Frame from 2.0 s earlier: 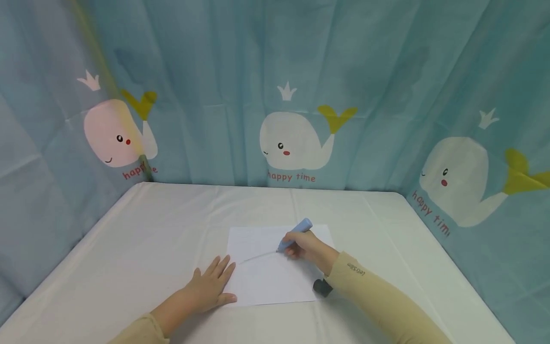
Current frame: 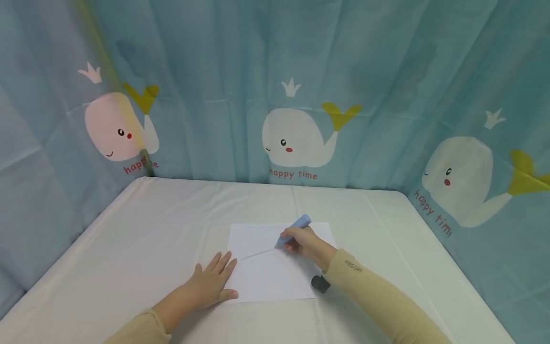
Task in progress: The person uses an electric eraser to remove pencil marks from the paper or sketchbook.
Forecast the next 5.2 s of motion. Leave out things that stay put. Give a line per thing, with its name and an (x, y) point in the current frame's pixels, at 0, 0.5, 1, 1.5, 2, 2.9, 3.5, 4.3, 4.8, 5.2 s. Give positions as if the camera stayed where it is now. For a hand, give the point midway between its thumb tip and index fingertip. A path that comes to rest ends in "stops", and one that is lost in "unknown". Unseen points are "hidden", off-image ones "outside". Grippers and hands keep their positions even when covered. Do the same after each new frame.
light blue electric eraser: (294, 230) (292, 230) (291, 230) (290, 231) (287, 233) (288, 231) (285, 233) stops
right hand: (277, 238) (274, 241) (274, 240) (273, 238) (270, 241) (272, 239) (268, 241) (271, 238) (266, 243) (267, 242)

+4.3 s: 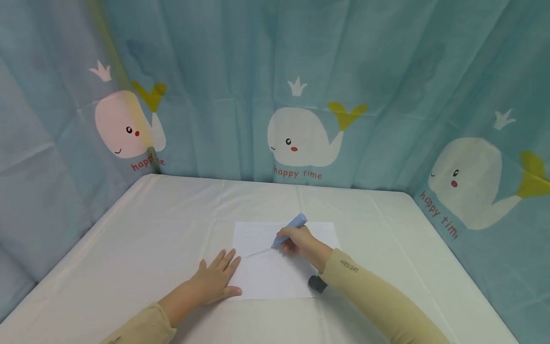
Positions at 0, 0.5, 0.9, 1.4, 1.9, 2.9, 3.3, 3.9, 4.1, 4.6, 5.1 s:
right hand: (275, 236) (270, 241) (271, 240) (271, 239) (268, 241) (268, 240) (266, 242) stops

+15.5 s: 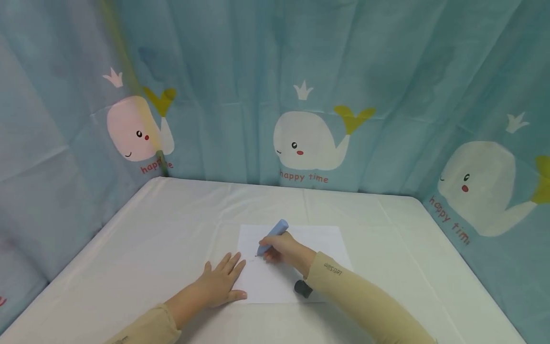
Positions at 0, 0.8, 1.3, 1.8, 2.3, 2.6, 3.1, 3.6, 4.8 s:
light blue electric eraser: (273, 236) (273, 237) (272, 238) (271, 237) (268, 241) (268, 240) (269, 238) (266, 242) (377, 242)
right hand: (255, 250) (255, 249) (254, 247) (253, 249) (252, 250) (251, 249) (249, 251) (249, 250) (372, 239)

